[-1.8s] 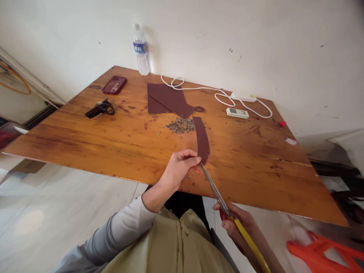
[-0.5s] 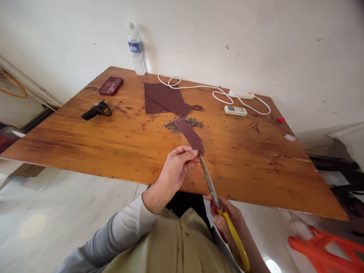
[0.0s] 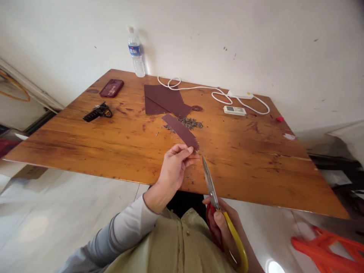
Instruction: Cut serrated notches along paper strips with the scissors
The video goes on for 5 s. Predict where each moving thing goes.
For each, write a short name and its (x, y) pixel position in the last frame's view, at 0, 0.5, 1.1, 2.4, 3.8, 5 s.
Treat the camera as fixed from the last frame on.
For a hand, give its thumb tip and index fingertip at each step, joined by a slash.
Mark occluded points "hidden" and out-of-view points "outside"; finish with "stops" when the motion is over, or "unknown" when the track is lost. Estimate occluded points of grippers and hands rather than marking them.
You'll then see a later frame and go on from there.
maroon paper strip: (183, 132) (199, 140) (189, 133) (192, 136) (194, 141) (188, 137)
scissors with red and yellow handles: (217, 207) (221, 166) (218, 209) (223, 208) (219, 209) (215, 208)
left hand: (198, 149)/(189, 152) (208, 165)/(200, 165) (200, 150)/(191, 153) (199, 154)/(192, 154) (200, 157)/(195, 158) (198, 152)/(192, 155)
right hand: (213, 210)/(204, 206) (206, 165)/(205, 163) (214, 225)/(203, 205) (216, 222)/(208, 198) (215, 221)/(206, 207) (208, 214)/(204, 204)

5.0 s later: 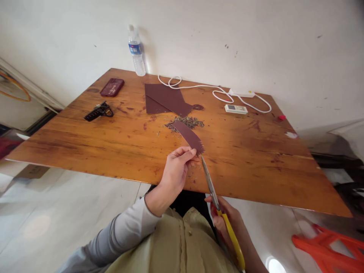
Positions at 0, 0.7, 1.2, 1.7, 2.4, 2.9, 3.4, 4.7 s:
maroon paper strip: (190, 136) (195, 139) (194, 139) (192, 137) (189, 138) (188, 137) (219, 168) (206, 141)
scissors with red and yellow handles: (217, 207) (225, 207) (224, 207) (217, 206) (216, 207) (213, 207) (231, 227) (207, 191)
left hand: (200, 151)/(194, 154) (202, 153)/(196, 155) (201, 154)/(197, 155) (201, 153)/(197, 155) (202, 153)/(198, 155) (199, 156)/(195, 158) (179, 178)/(185, 184) (188, 169)/(189, 172)
right hand: (210, 213)/(206, 203) (216, 215)/(210, 200) (214, 215)/(212, 205) (215, 215)/(203, 201) (205, 210)/(204, 202) (205, 212)/(203, 201) (227, 228)/(218, 214) (211, 190)/(197, 186)

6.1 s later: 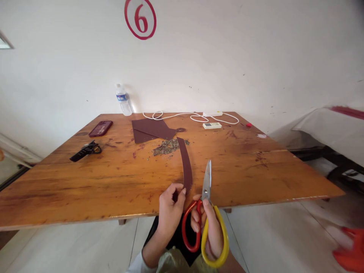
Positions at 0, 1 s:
maroon paper strip: (187, 165) (193, 171)
left hand: (184, 189)/(186, 193) (190, 197)/(189, 199)
right hand: (205, 197)/(192, 201) (199, 203)/(197, 212)

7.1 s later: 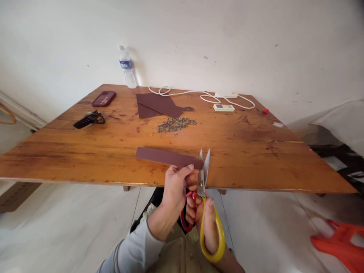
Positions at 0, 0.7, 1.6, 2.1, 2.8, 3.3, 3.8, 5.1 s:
maroon paper strip: (169, 158) (170, 154) (176, 147) (176, 139) (180, 136) (180, 137) (177, 137) (188, 137)
scissors with red and yellow handles: (201, 193) (201, 195) (201, 196) (200, 195) (198, 195) (198, 196) (199, 195) (219, 200)
left hand: (198, 165)/(189, 170) (198, 164)/(192, 167) (195, 161)/(192, 162) (192, 160)/(192, 160) (190, 159)/(192, 153) (190, 159)/(192, 155) (191, 156)/(190, 153) (173, 148)/(175, 152)
right hand: (201, 193)/(186, 197) (211, 200)/(191, 198) (211, 200)/(190, 196) (208, 199)/(189, 196) (203, 199)/(189, 196) (203, 199)/(188, 198) (209, 202)/(189, 196) (226, 203)/(205, 195)

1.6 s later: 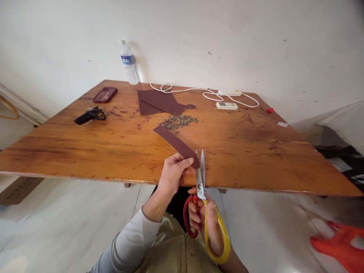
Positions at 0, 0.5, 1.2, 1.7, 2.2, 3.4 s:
maroon paper strip: (177, 145) (177, 137) (181, 134) (181, 135) (178, 135) (190, 135)
scissors with red and yellow handles: (201, 195) (200, 194) (198, 194) (198, 195) (199, 194) (220, 200)
left hand: (196, 159)/(193, 161) (193, 158)/(193, 159) (191, 157)/(193, 151) (191, 157)/(193, 153) (192, 155)/(191, 151) (174, 146)/(176, 150)
right hand: (212, 200)/(190, 195) (208, 199)/(189, 195) (204, 198)/(189, 195) (204, 198)/(188, 197) (210, 201)/(189, 194) (227, 203)/(206, 194)

